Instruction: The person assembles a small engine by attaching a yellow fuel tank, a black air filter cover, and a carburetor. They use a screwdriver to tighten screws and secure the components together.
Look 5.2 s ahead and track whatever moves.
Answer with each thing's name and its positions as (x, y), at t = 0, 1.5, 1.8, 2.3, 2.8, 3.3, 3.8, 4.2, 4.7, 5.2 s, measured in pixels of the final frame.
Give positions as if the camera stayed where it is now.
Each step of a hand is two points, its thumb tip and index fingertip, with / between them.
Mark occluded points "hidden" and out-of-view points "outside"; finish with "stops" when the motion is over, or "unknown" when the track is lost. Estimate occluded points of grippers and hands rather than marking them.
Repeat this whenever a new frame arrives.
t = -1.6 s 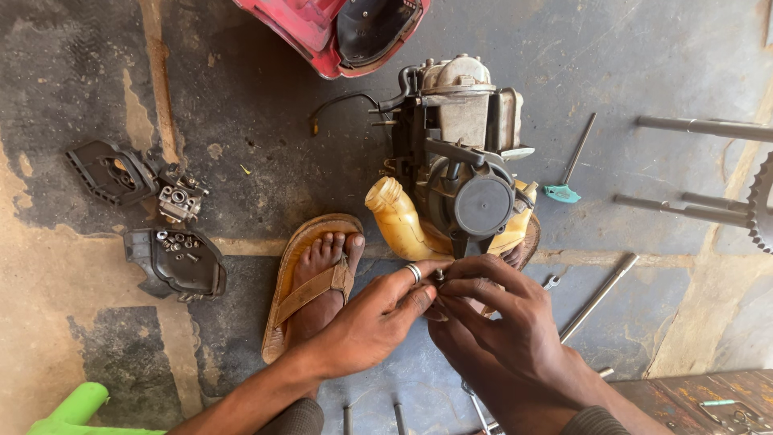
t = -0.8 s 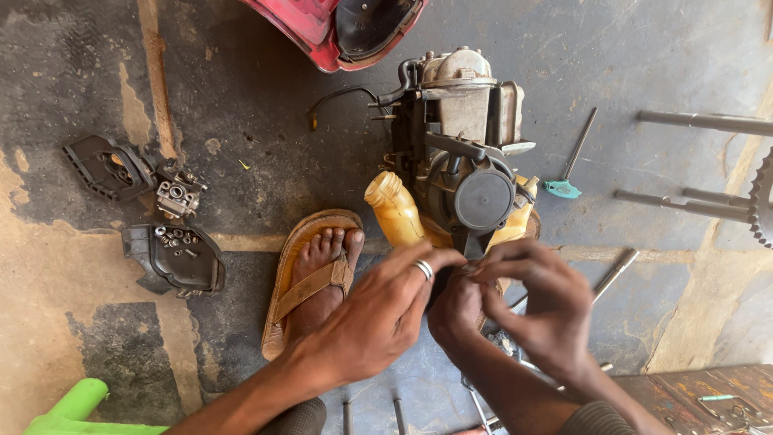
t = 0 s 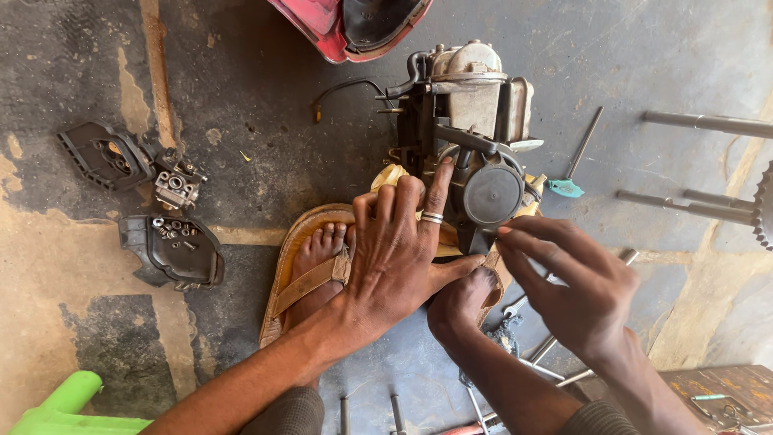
small metal screw: hidden hidden hidden hidden (591, 184) hidden hidden hidden hidden (485, 167)
left hand: (484, 271)/(442, 161) (474, 278)/(442, 161) (462, 262)/(431, 178) (461, 238)/(467, 221) (570, 209)/(560, 139) (484, 250)/(495, 144) (478, 252)/(486, 151) (484, 253)/(484, 145) (488, 252)/(489, 143) (483, 247)/(494, 151)
right hand: (502, 241)/(505, 233) (474, 253)/(463, 229) (478, 255)/(468, 233) (522, 245)/(529, 214) (599, 197)/(614, 180) (529, 193)/(523, 165) (510, 179)/(499, 160) (501, 183)/(493, 164) (511, 196)/(487, 172) (571, 189)/(568, 162)

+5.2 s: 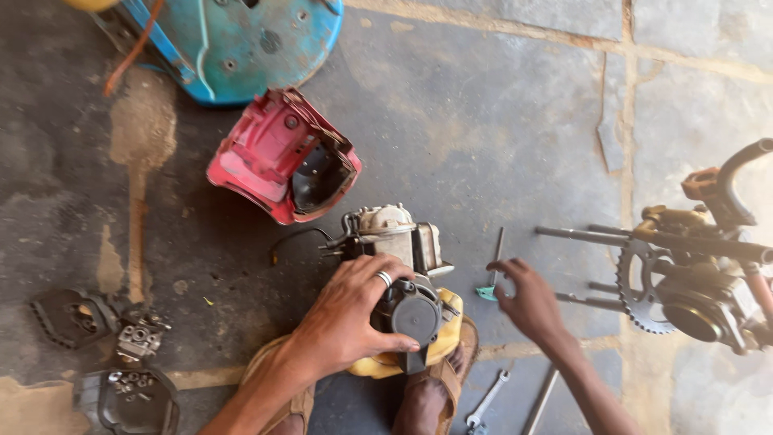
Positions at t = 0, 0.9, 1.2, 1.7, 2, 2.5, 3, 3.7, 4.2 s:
teal T-handle screwdriver: (494, 278) (508, 276) (499, 271) (487, 275) (488, 308) (469, 304) (470, 301) (483, 294) (481, 288)
left hand: (417, 349)/(412, 276) (451, 299)/(462, 282) (446, 292)/(456, 276) (429, 281)/(450, 272) (438, 302)/(445, 287) (440, 296)/(450, 286) (434, 296)/(450, 287) (452, 294)/(451, 285) (449, 306)/(463, 290)
right hand: (499, 291)/(491, 269) (507, 277)/(514, 234) (492, 279)/(494, 234) (491, 290)/(476, 244) (490, 332)/(478, 270) (484, 307)/(507, 312) (520, 307)/(513, 299) (499, 327)/(516, 339) (483, 332)/(473, 270)

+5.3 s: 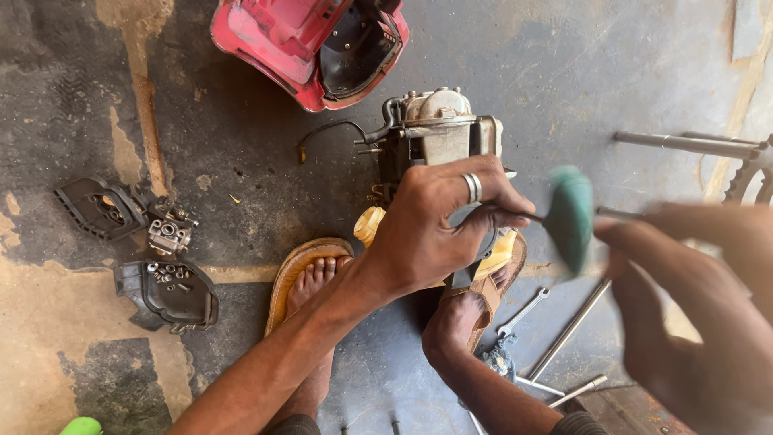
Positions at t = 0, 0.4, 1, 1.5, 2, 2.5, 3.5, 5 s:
teal T-handle screwdriver: (558, 221) (558, 214) (551, 234) (551, 232) (541, 231) (538, 248) (459, 223) hidden
left hand: (508, 217)/(521, 212) (504, 227)/(538, 212) (491, 214)/(526, 210) (517, 224)/(521, 198) (491, 209)/(523, 209) (505, 228)/(520, 219) (417, 219)/(449, 203) (396, 209)/(400, 172)
right hand: (603, 262)/(594, 231) (566, 284)/(549, 232) (613, 252)/(577, 207) (578, 266)/(603, 304) (565, 284)/(584, 235) (561, 266)/(558, 219) (513, 267)/(543, 236) (417, 190)/(411, 219)

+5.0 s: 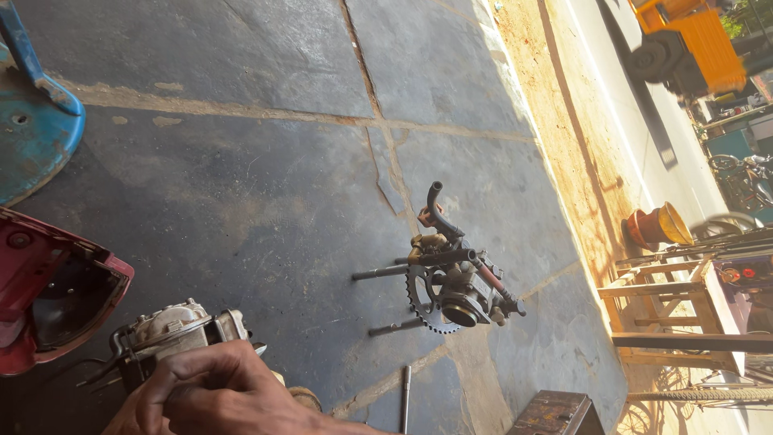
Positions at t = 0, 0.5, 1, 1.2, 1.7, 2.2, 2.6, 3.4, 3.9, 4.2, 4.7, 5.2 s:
teal T-handle screwdriver: hidden hidden (274, 387) (300, 410) (286, 404) (292, 396) (323, 417) (312, 413) (323, 410) (320, 433) (327, 420) (307, 426)
left hand: (201, 407)/(198, 368) (217, 415)/(216, 358) outside/(258, 349) outside/(260, 371) (258, 415)/(264, 389) (258, 404)/(259, 381) (301, 413)/(295, 405) (289, 414)/(287, 402) (287, 416)/(298, 407) (281, 422)/(295, 405) (288, 418)/(301, 408) (273, 426)/(295, 405)
right hand: (161, 395)/(155, 424) (192, 373)/(193, 394) (271, 353)/(272, 360) (307, 369)/(307, 381) (292, 359)/(291, 367) (311, 342)/(295, 341) (326, 359)/(306, 343) outside (354, 414)/(358, 399) (361, 430)/(363, 409) outside/(340, 424) outside/(316, 433)

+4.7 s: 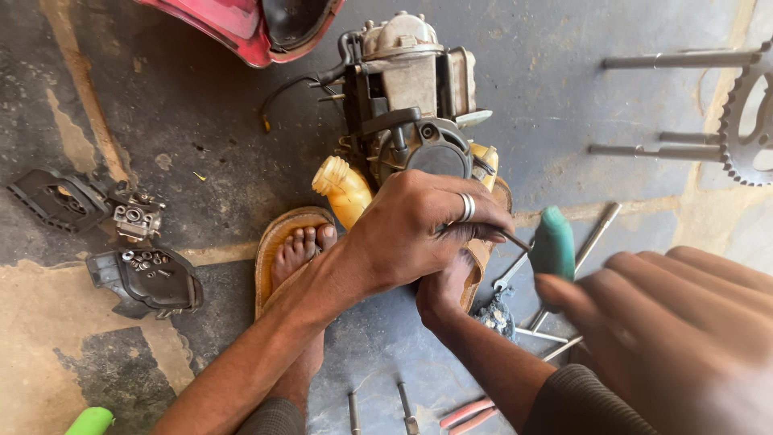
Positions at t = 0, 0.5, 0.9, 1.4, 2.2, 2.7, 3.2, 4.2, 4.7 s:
teal T-handle screwdriver: (543, 249) (522, 248) (530, 231) (530, 255) (448, 255) hidden hidden hidden hidden
left hand: (486, 226)/(509, 222) (467, 228)/(502, 216) (467, 220)/(498, 212) (468, 222)/(499, 215) (412, 221)/(434, 212) (391, 214)/(408, 209) (400, 216)/(412, 203) (398, 205)/(409, 182) (435, 214)/(464, 148)
right hand: (547, 293)/(565, 262) (588, 321)/(550, 267) (567, 298)/(578, 271) (574, 298)/(567, 264) (531, 292)/(523, 244) (508, 264)/(500, 230) (504, 259)/(495, 231) (439, 256)/(416, 219) (448, 322)/(419, 298)

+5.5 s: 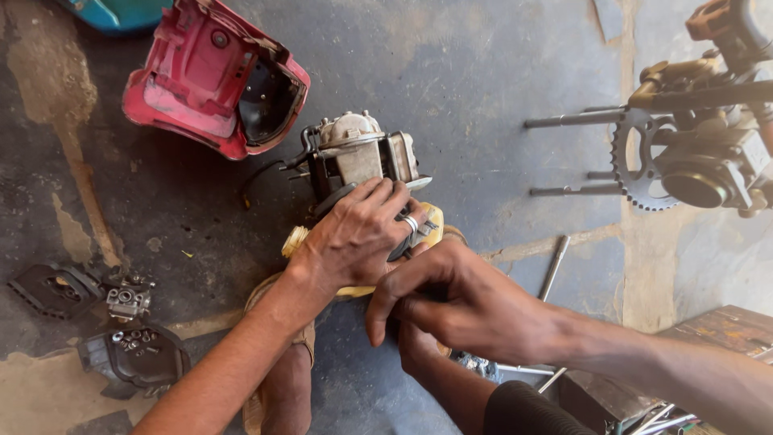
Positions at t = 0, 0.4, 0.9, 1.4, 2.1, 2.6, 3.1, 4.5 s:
teal T-handle screwdriver: hidden hidden hidden hidden (415, 275) (452, 278) (435, 292) (418, 298)
left hand: (422, 247)/(412, 208) (411, 240)/(403, 207) (402, 237)/(398, 205) (385, 288)/(373, 275) (366, 277)/(378, 263) (400, 289)/(393, 278) (384, 285)/(396, 275) (393, 289)/(389, 288)
right hand: (407, 315)/(378, 341) (401, 294)/(407, 324) (378, 308)/(372, 327) (375, 285)/(356, 271) (396, 279)/(382, 283) (353, 293)/(349, 295) (360, 307)/(359, 306) (365, 300)/(369, 286)

